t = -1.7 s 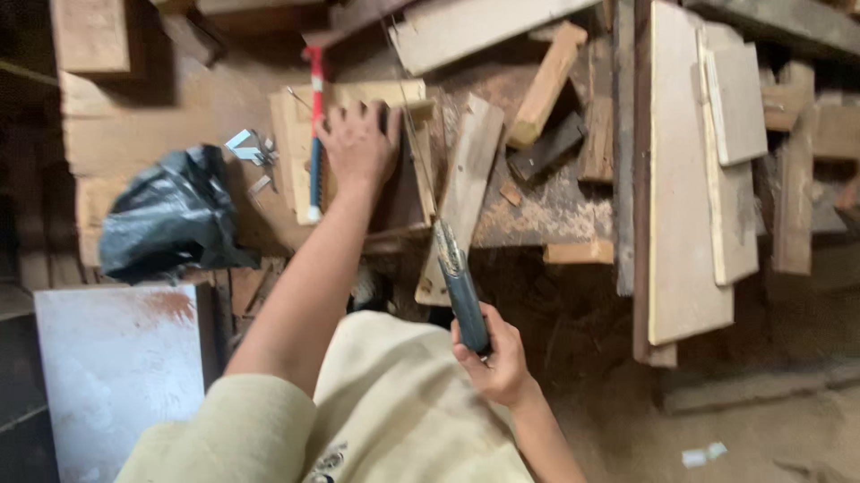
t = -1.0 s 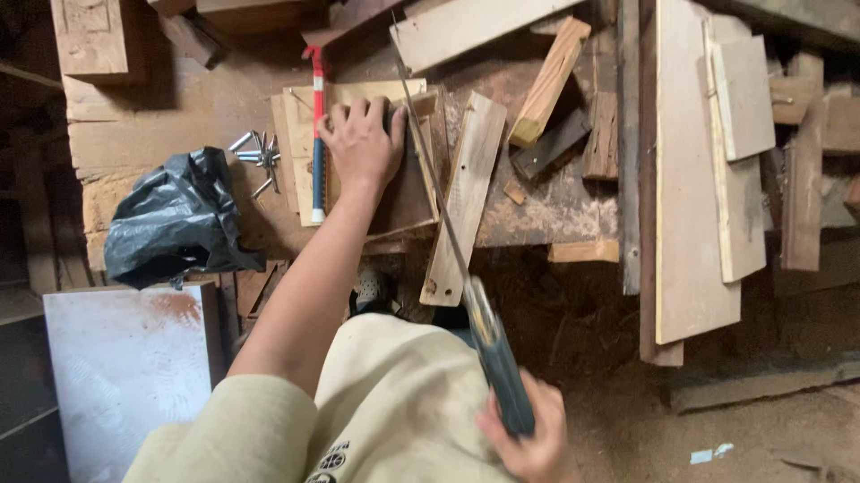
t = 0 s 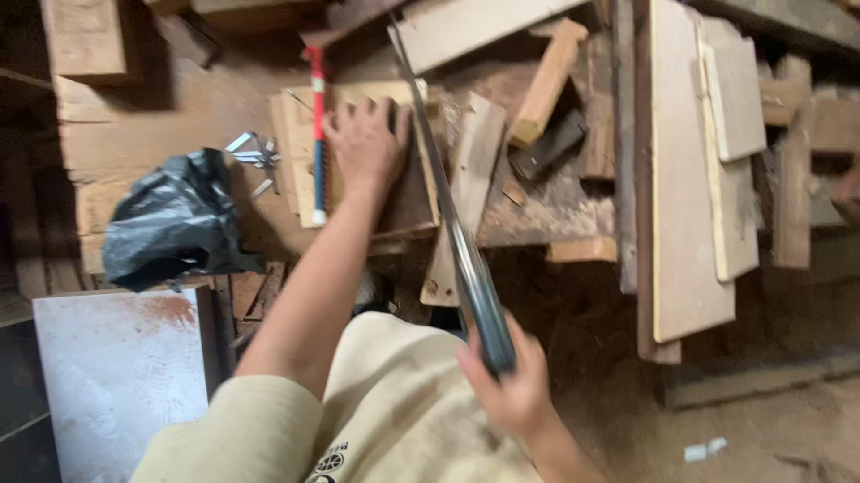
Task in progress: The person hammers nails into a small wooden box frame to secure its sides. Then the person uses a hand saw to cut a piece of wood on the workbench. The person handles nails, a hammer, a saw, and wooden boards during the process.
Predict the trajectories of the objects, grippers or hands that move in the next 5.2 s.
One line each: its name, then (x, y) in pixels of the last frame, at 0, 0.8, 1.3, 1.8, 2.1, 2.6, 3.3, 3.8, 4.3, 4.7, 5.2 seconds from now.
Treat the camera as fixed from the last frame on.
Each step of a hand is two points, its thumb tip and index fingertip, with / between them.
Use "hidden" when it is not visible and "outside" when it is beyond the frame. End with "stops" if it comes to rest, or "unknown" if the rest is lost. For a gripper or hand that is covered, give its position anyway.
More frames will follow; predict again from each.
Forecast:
hand saw with dark handle: (454, 228) (447, 177) (443, 161) (491, 192) (565, 188) (532, 188) (552, 193) (513, 208) (506, 218) (524, 205) (530, 205)
small wooden box frame: (402, 164) (401, 167) (402, 161) (401, 168) (403, 171) (396, 163) (390, 139) (403, 165) (412, 152) (387, 119) (395, 102)
left hand: (408, 104)/(388, 106) (409, 109)/(391, 106) (411, 109)/(393, 106) (401, 98)/(388, 95) (402, 108)/(393, 94) (416, 118)/(378, 70) (433, 158)/(380, 136) (418, 183)/(389, 125) (394, 199)/(400, 88) (383, 178)/(375, 64) (391, 154)/(375, 43)
right hand: (463, 356)/(475, 352) (465, 290)/(459, 275) (450, 273)/(447, 255) (521, 354)/(515, 307) (568, 364)/(566, 306) (552, 340)/(540, 297) (607, 344)/(577, 296) (574, 364)/(540, 304) (522, 384)/(509, 322) (514, 351)/(515, 307) (511, 358)/(516, 317)

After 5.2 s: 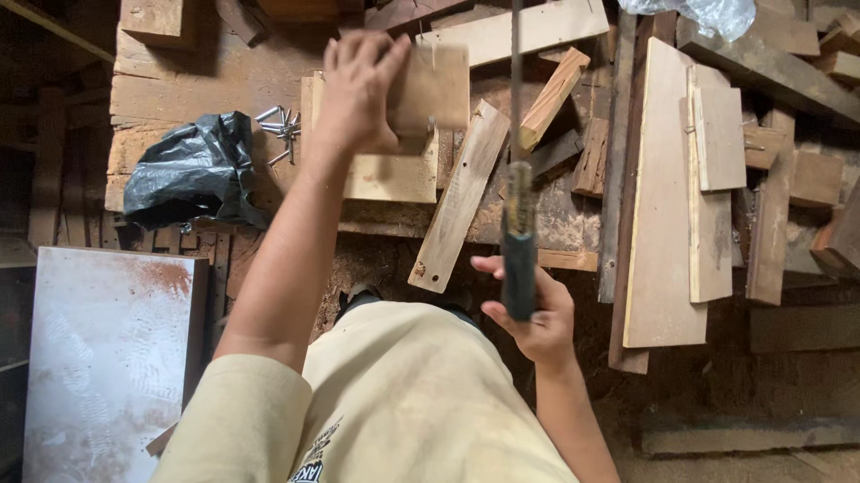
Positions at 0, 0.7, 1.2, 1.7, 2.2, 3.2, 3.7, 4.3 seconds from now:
hand saw with dark handle: (517, 168) (454, 188) (441, 196) (434, 193) (442, 199) (440, 173) (438, 171) (437, 159)
small wooden box frame: (410, 91) (401, 114) (405, 114) (404, 112) stops
left hand: (401, 140)/(398, 36) (403, 87)/(397, 61) (408, 82)/(399, 57) (410, 87)/(401, 52) (410, 82)/(399, 49) (409, 75)/(399, 61) stops
right hand: (489, 312)/(497, 275) (452, 288)/(455, 285) (430, 298)/(436, 299) (424, 314)/(428, 299) (449, 304)/(444, 301) (442, 278)/(438, 283) (436, 286)/(434, 288) (438, 266)/(434, 271)

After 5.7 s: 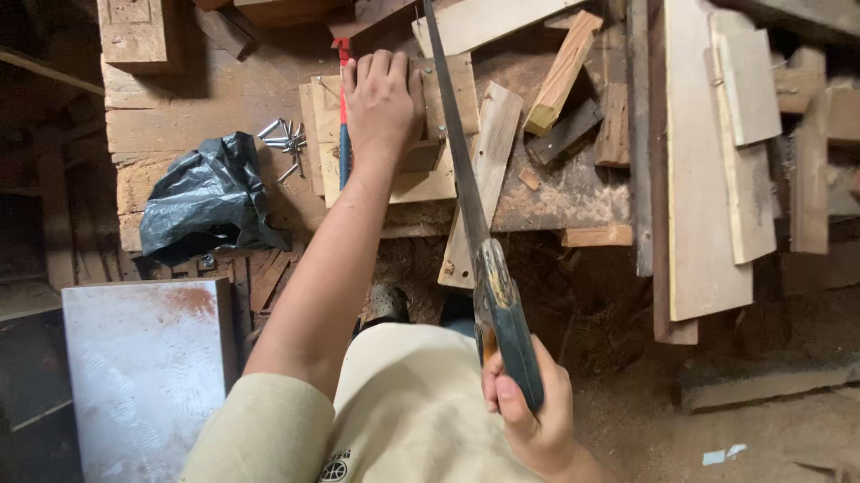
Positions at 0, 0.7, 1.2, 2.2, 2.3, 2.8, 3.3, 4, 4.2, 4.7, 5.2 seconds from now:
hand saw with dark handle: (482, 244) (471, 193) (470, 202) (482, 163) (481, 182) (470, 187) (487, 160) (480, 169) (482, 218) (498, 227) (494, 220)
small wooden box frame: (419, 109) (417, 102) (416, 105) (418, 96) (418, 106) (421, 100) (426, 98) (425, 88) (422, 98) (428, 95) (424, 87)
left hand: (412, 61)/(397, 53) (411, 66)/(399, 56) (405, 66)/(394, 62) (406, 67)/(397, 60) (405, 66)/(402, 61) (411, 60)/(404, 51) (416, 56)/(408, 45) (405, 66)/(405, 39) (397, 69)/(402, 43) (407, 69)/(408, 47) (399, 71)/(404, 44)
right hand: (497, 370)/(486, 355) (489, 298)/(480, 304) (469, 328)/(461, 315) (514, 315)/(498, 271) (515, 337)/(499, 287) (485, 336)/(475, 300) (517, 293)/(502, 252) (509, 323)/(496, 281) (502, 376)/(495, 322) (526, 402)/(517, 338) (530, 409)/(526, 328)

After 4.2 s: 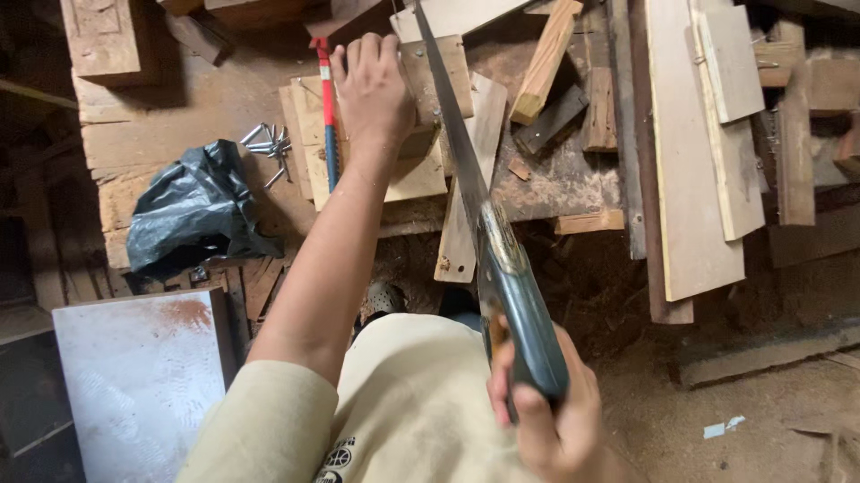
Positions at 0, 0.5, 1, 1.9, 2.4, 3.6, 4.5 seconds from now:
hand saw with dark handle: (484, 215) (500, 223) (496, 216) (460, 110) (460, 120) (452, 117) (468, 136)
small wooden box frame: (411, 94) (417, 91) (413, 82) (413, 91) (419, 88) (408, 94) (402, 122)
left hand: (384, 65)/(388, 38) (394, 64)/(395, 42) (386, 68)/(391, 39) (391, 71)/(388, 36) (387, 81)/(388, 35) (378, 79)/(383, 41) (393, 103)/(404, 59)
right hand: (513, 373)/(501, 319) (538, 397)/(524, 333) (543, 405)/(533, 322) (476, 223)/(476, 173) (483, 242)/(490, 193) (474, 213)/(466, 181) (507, 253)/(490, 216)

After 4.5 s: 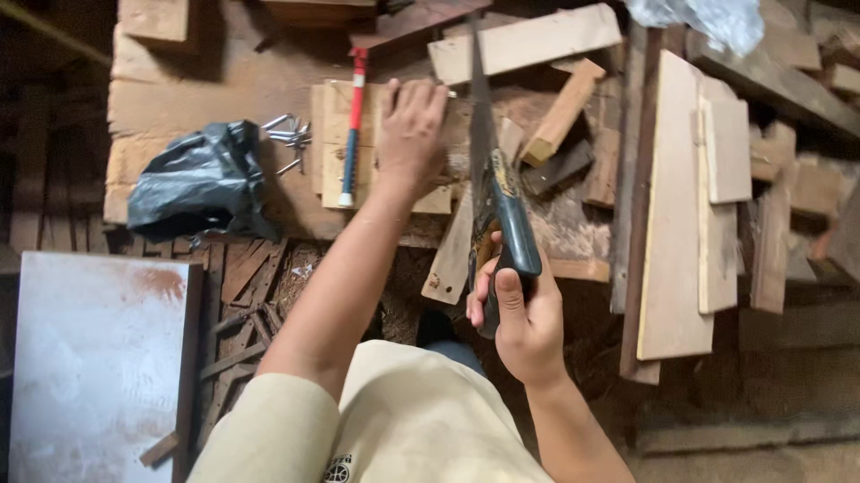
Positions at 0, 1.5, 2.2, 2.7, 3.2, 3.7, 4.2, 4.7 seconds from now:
hand saw with dark handle: (489, 168) (521, 161) (485, 166) (496, 236) (492, 218) (490, 209) (497, 194) (490, 234)
small wooden box frame: (423, 145) (424, 145) (434, 122) (439, 134) (439, 137) (433, 131) (434, 122) (440, 131)
left hand: (419, 127)/(437, 90) (437, 109)/(424, 94) (435, 93)/(418, 80) (441, 97)/(423, 87) (440, 107)/(425, 93) (433, 97)/(422, 87) (432, 90)/(421, 88) (438, 97)/(423, 91)
right hand: (507, 278)/(495, 243) (551, 270)/(530, 232) (481, 270)/(489, 253) (498, 334)/(502, 330) (498, 320)/(505, 320) (496, 308)/(501, 303) (502, 301)/(509, 299) (489, 331)/(493, 327)

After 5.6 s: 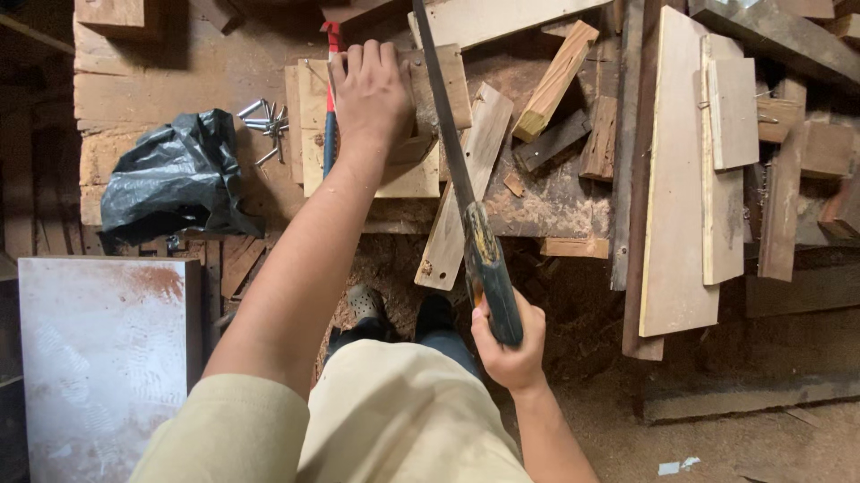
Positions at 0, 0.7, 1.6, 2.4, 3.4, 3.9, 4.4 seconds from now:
hand saw with dark handle: (470, 208) (473, 236) (473, 204) (471, 226) (475, 240) (474, 248) (473, 258)
right hand: (480, 312)/(484, 312) (478, 341)/(479, 335) (477, 300)/(483, 302) (477, 325)/(479, 324) (477, 336)/(479, 335) (478, 342)/(480, 341) (476, 351)/(477, 344)

